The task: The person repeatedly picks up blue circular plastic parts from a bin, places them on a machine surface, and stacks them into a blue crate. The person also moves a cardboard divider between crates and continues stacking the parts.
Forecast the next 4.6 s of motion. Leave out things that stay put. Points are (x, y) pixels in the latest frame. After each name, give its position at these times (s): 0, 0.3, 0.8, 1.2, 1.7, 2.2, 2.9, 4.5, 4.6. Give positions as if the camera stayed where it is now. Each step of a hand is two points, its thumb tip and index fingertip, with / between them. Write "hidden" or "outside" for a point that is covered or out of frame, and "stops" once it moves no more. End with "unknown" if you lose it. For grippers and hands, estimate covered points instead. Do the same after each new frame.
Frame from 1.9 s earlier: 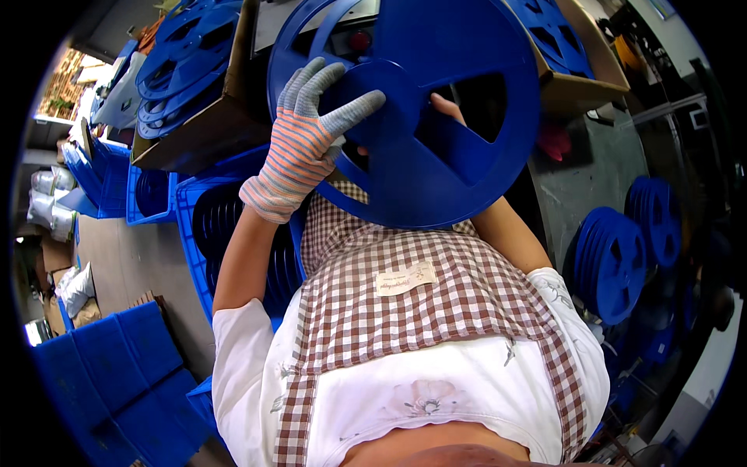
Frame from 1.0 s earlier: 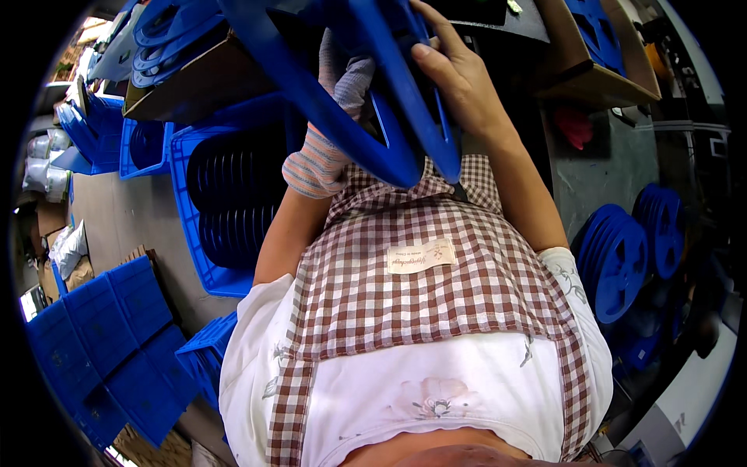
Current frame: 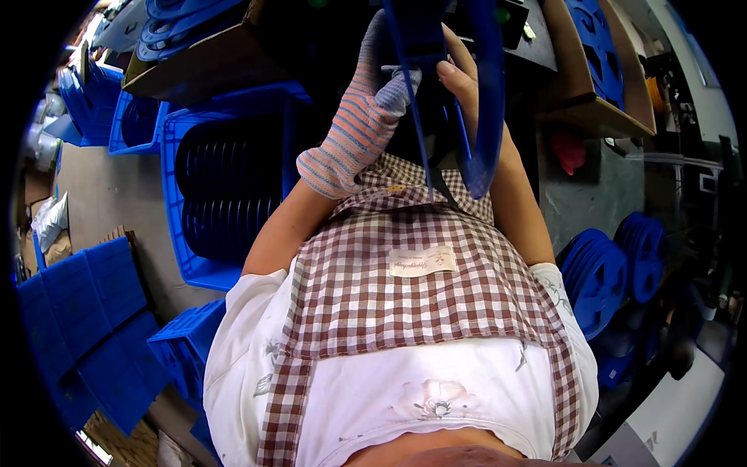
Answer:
blue plastic reel half with hub: (406, 70) (421, 66) (411, 27) outside outside outside stops
blue plastic reel disc: (481, 70) (483, 68) (431, 3) outside outside outside stops
left hand: (407, 85)/(387, 32) (402, 93)/(383, 36) (343, 25)/(353, 7) outside outside outside outside (329, 173)/(329, 142) (327, 175)/(326, 144)
right hand: (441, 63)/(438, 23) (440, 69)/(444, 28) (484, 37)/outside outside outside outside (525, 29)/(551, 11) outside outside

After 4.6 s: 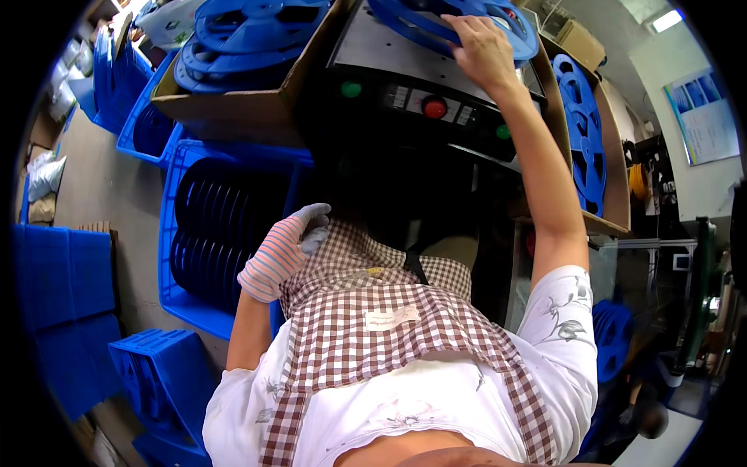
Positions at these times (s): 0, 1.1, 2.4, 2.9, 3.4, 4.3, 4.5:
blue plastic reel half with hub: (449, 23) (297, 234) hidden hidden hidden hidden hidden
blue plastic reel disc: (455, 14) (277, 217) hidden hidden hidden hidden hidden
blue plastic reel half with hub: (263, 14) hidden hidden (240, 37) outside (207, 100) (273, 119)
blue plastic reel disc: hidden hidden hidden (548, 92) (548, 92) (586, 139) (649, 178)
left hand: (324, 233)/(326, 208) (258, 244)/(256, 233) (225, 255)/(227, 241) (220, 46)/(212, 31) (224, 31)/(213, 23) (187, 162)/(158, 109) (230, 165)/(210, 96)
right hand: (458, 37)/(446, 16) (271, 199)/(254, 207) (299, 194)/(285, 189) (397, 196)/(389, 185) (570, 204)/(571, 191) (596, 164)/(616, 162) (635, 184)/(628, 178)

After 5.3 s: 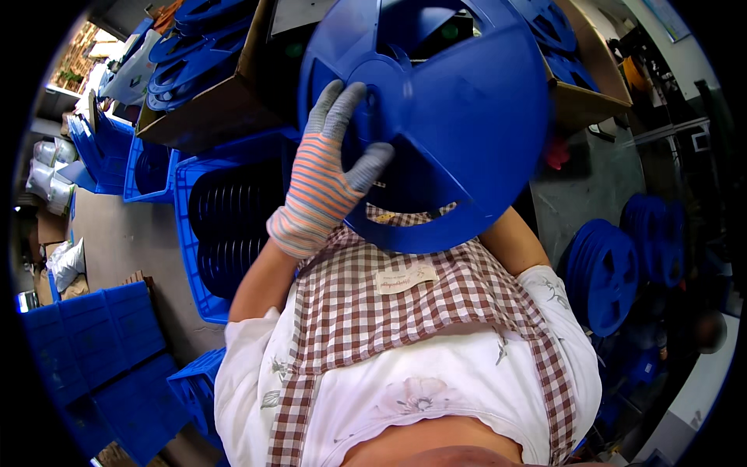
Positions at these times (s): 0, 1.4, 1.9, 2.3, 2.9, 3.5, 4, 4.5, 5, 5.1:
blue plastic reel half with hub: (414, 111) (245, 149) (273, 124) (286, 122) (279, 112) (365, 38) outside outside stops
blue plastic reel disc: (403, 105) (330, 107) (367, 101) (370, 99) (362, 84) (386, 15) outside outside stops
left hand: (374, 143)/(364, 89) (323, 141)/(320, 111) (322, 116)/(313, 90) (329, 123)/(322, 100) (327, 119)/(318, 96) (296, 50)/(317, 35) outside (286, 53)/(252, 33) (284, 75)/(262, 47) (288, 113)/(272, 87)
right hand: (414, 105)/(376, 90) (382, 106)/(386, 49) (332, 83)/(331, 44) (339, 82)/(336, 46) (335, 89)/(334, 49) (430, 24)/outside outside (492, 10)/outside (479, 57)/(499, 20) (484, 51)/(501, 20)

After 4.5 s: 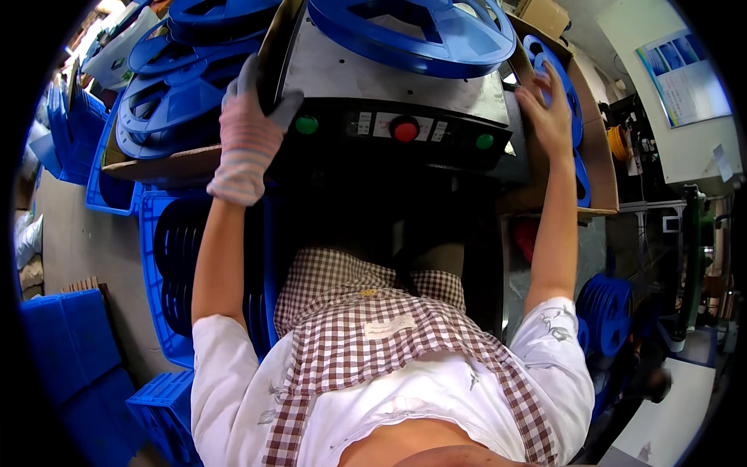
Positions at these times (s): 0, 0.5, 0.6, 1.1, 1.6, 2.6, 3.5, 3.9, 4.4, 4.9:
blue plastic reel half with hub: (409, 33) (409, 33) (409, 33) (377, 44) outside (513, 97) (401, 175) (384, 182) (368, 187) (325, 212)
blue plastic reel disc: (412, 19) (412, 19) (412, 19) (386, 21) outside (525, 68) (416, 146) (398, 153) (383, 159) (335, 168)
assembled blue plastic reel: hidden hidden hidden hidden hidden hidden hidden (239, 290) (247, 277) (217, 298)
left hand: (294, 87)/(262, 52) (284, 109)/(270, 72) (283, 154)/(272, 124) (267, 292)/(262, 278) (258, 281)/(255, 263) (276, 252)/(277, 246) (264, 239)/(265, 234) (198, 234)/(199, 242) (215, 246)/(214, 253) (181, 271)/(182, 266)
right hand: (507, 89)/(535, 56) (476, 124)/(504, 90) (482, 119)/(506, 91) (449, 38)/(447, 13) outside (651, 154)/(649, 139) (578, 194)/(566, 182) (551, 180)/(537, 170) (538, 184)/(524, 171) (481, 171)/(473, 178)

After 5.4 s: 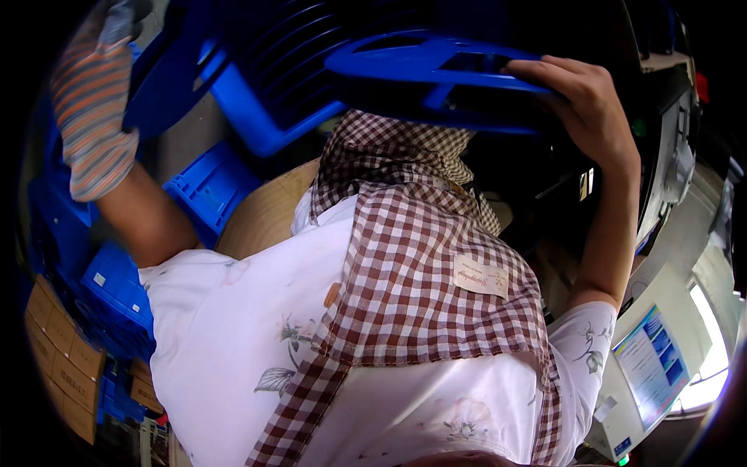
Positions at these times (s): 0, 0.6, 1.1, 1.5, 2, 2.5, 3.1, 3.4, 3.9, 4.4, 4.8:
blue plastic reel half with hub: (444, 103) (360, 75) hidden hidden hidden hidden hidden hidden hidden hidden hidden
blue plastic reel disc: (444, 62) (358, 59) hidden hidden hidden hidden hidden hidden hidden hidden hidden
assembled blue plastic reel: (163, 64) (243, 37) (410, 32) (416, 44) (465, 83) (437, 76) (395, 66) hidden hidden hidden hidden
left hand: (125, 7)/outside (128, 57)/(135, 51) outside outside (389, 50)/(399, 48) (384, 54)/(392, 53) (347, 21)/(357, 18) (360, 61)/(367, 53) (397, 53)/(396, 51) (373, 40)/(373, 32) outside
right hand: (531, 86)/(508, 62) (438, 46)/(422, 40) (542, 27)/outside (556, 57)/(542, 36) (540, 105)/(525, 93) (500, 87)/(486, 78) (462, 88)/(454, 74) (484, 125)/(479, 110) (477, 148)/(474, 133) (478, 149)/(476, 135) (477, 156)/(476, 142)

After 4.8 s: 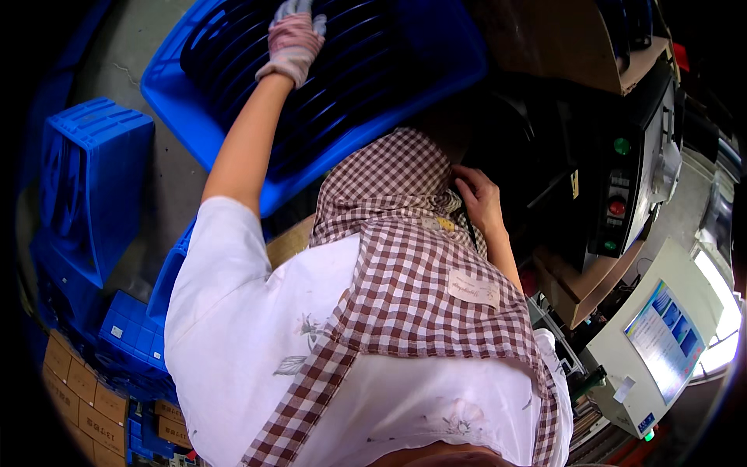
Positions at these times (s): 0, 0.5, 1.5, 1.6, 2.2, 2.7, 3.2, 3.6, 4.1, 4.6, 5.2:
blue plastic crate of reels: (309, 70) (309, 70) (309, 70) (309, 70) (309, 70) (314, 79) (316, 69) (260, 39) (244, 27) (286, 35) (294, 31)
left hand: (315, 18)/outside (294, 11)/outside outside outside (271, 96)/(268, 77) (317, 175)/(303, 150) (296, 200)/(289, 177) (244, 172)/(232, 154) (250, 111)/(238, 98) (277, 125)/(268, 101) (293, 125)/(288, 97)
right hand: (460, 180)/(457, 167) (461, 183)/(459, 172) (459, 196)/(457, 185) (459, 197)/(457, 185) (460, 188)/(461, 181) (476, 96)/(477, 90) (456, 66)/(456, 65) outside outside outside outside

